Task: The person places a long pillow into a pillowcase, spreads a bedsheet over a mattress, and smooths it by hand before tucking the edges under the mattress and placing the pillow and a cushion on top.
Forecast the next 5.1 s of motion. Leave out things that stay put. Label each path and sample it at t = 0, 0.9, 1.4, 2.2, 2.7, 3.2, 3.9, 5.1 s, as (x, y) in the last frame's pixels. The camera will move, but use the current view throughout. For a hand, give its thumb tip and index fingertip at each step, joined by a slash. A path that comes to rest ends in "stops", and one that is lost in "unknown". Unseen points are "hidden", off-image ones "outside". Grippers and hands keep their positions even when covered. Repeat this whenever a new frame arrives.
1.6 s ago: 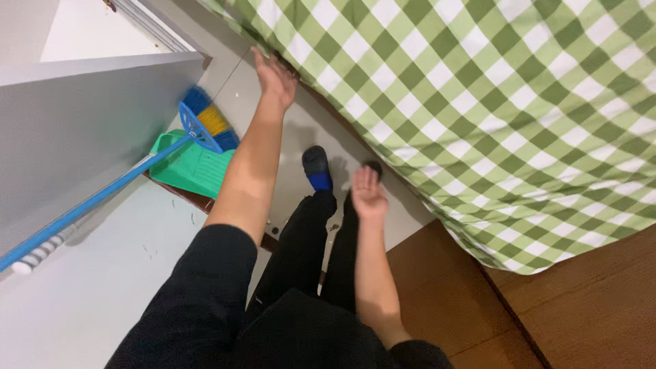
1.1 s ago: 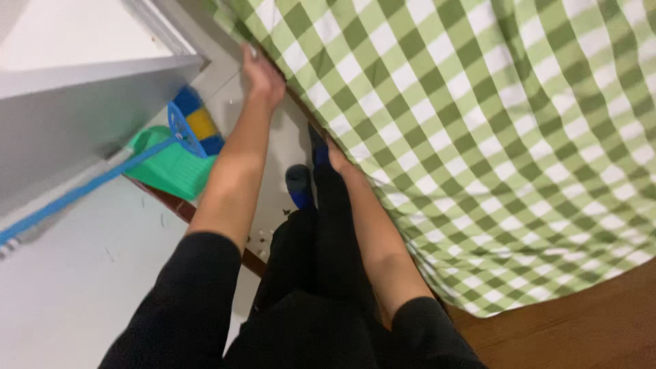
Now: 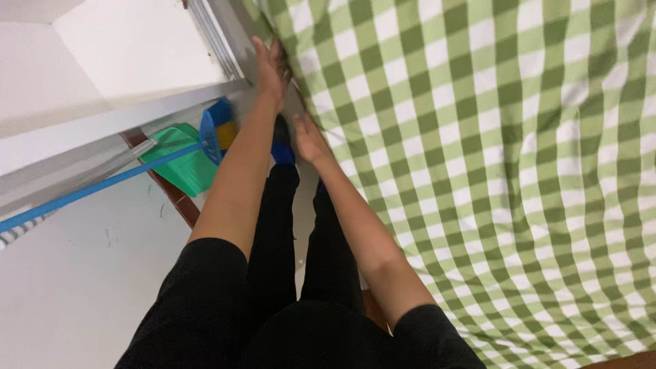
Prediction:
green and white checked bedsheet: (487, 164) (592, 162) hidden outside hidden outside (392, 33) outside
left hand: (254, 43)/(278, 36) (247, 83)/(277, 90) (187, 32)/(223, 50) outside outside outside outside outside
right hand: (296, 121)/(296, 111) (315, 140)/(326, 130) (219, 96)/(231, 85) (113, 18)/(142, 11) outside (172, 9)/(194, 14) (227, 84)/(239, 77) outside

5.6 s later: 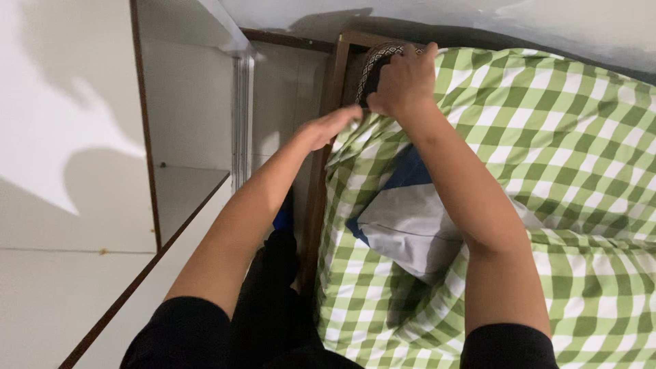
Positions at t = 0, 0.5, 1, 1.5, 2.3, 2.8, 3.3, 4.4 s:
green and white checked bedsheet: (543, 200) (536, 187) (586, 218) outside outside stops
left hand: (360, 113)/(363, 124) (340, 128)/(342, 125) (323, 141)/(319, 139) (355, 162)/(320, 140) (414, 268)/(398, 246) (460, 282)/(442, 256) (455, 254)/(418, 232) (473, 310)/(474, 288)
right hand: (376, 97)/(393, 84) (357, 103)/(369, 93) (339, 96)/(349, 90) (358, 231)/(355, 211) (424, 325)/(418, 314) (449, 332)/(445, 319) (402, 308)/(392, 296) (389, 318)/(390, 310)

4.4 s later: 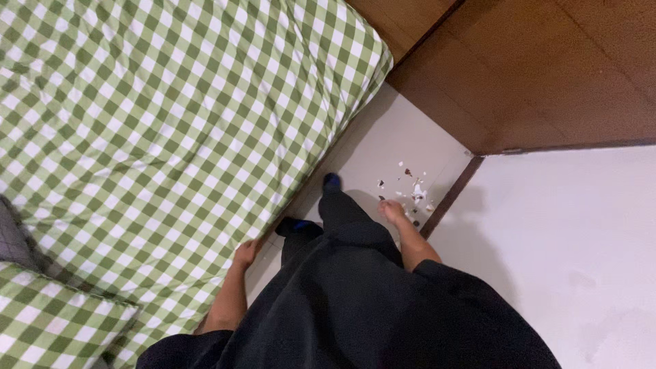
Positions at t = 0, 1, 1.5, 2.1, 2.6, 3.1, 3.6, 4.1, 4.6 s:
green and white checked bedsheet: (154, 133) (154, 133) (294, 78) (294, 75) (202, 150) (202, 150) (202, 150) (202, 150) (161, 104)
left hand: (261, 233)/(259, 236) (381, 57)/(382, 43) (379, 58)/(378, 54) (359, 100)/(349, 82) (363, 109)/(353, 93) (302, 119)/(288, 112) (242, 160)/(225, 157) (214, 155)/(198, 160) (164, 103)/(149, 101)
right hand: (379, 200)/(375, 200) (412, 48)/(411, 50) (412, 50)/(404, 55) (410, 35)/(408, 39) (403, 27)/(406, 25) (369, 41)/(372, 46) (252, 36)/(250, 33) (210, 37)/(211, 36) (180, 53)/(171, 43)

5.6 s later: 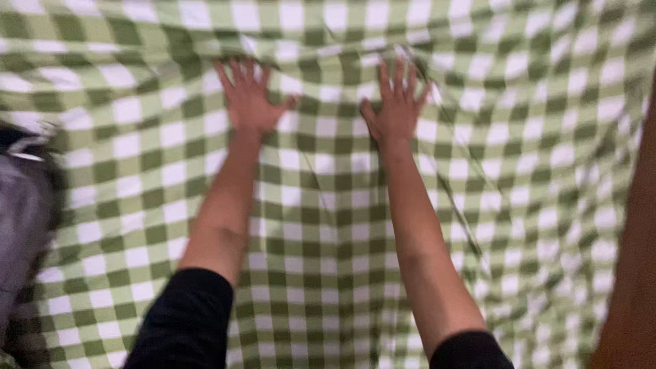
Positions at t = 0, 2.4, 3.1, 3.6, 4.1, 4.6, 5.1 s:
green and white checked bedsheet: (297, 179) hidden (364, 225) (332, 264) (299, 246) (327, 256) (339, 306)

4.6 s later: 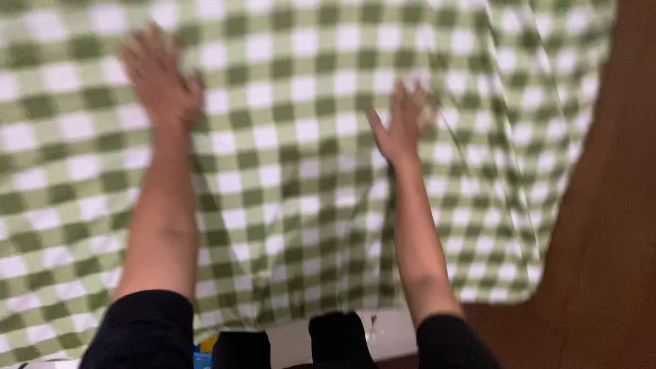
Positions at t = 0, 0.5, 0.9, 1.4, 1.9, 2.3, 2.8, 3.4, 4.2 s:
green and white checked bedsheet: (266, 118) (272, 146) (285, 147) (279, 139) (279, 144) (287, 148) (261, 136) (188, 113) (124, 129)
left hand: (198, 78)/(177, 40) (368, 302)/(378, 279) (352, 302)/(362, 296) (342, 331)/(354, 315) (325, 283)/(324, 292) (331, 291)/(323, 299) (249, 294)/(260, 286) (181, 335)/(174, 316) outside/(12, 353)
right hand: (370, 110)/(404, 77) (385, 218)/(400, 193) (486, 266)/(504, 262) (504, 286)/(499, 277) (507, 289)/(503, 283) (506, 287)/(496, 281) (454, 294)/(443, 290) (304, 296)/(301, 292) (243, 267)/(254, 244)

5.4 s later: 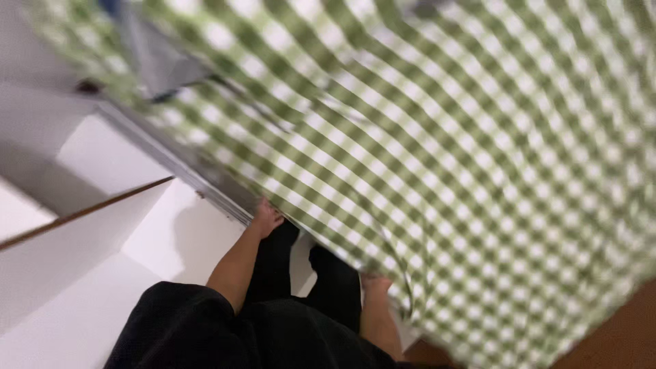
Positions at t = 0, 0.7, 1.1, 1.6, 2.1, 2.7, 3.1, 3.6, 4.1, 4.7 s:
green and white checked bedsheet: (400, 123) (398, 162) (405, 175) (397, 160) (411, 129) (419, 124) (437, 88) (437, 88) (425, 57) (427, 64)
left hand: (269, 192)/(272, 195) (247, 167)/(263, 158) (258, 192)/(245, 184) (373, 203)/(376, 169) (377, 184)/(383, 155) (410, 114)/(415, 79) outside outside outside outside
right hand: (389, 262)/(378, 250) (421, 293)/(411, 269) (432, 325)/(429, 316) (431, 214)/(453, 201) (445, 194)/(479, 193) (467, 176)/(502, 175) (482, 165)/(519, 164) (503, 5)/(501, 11) outside outside

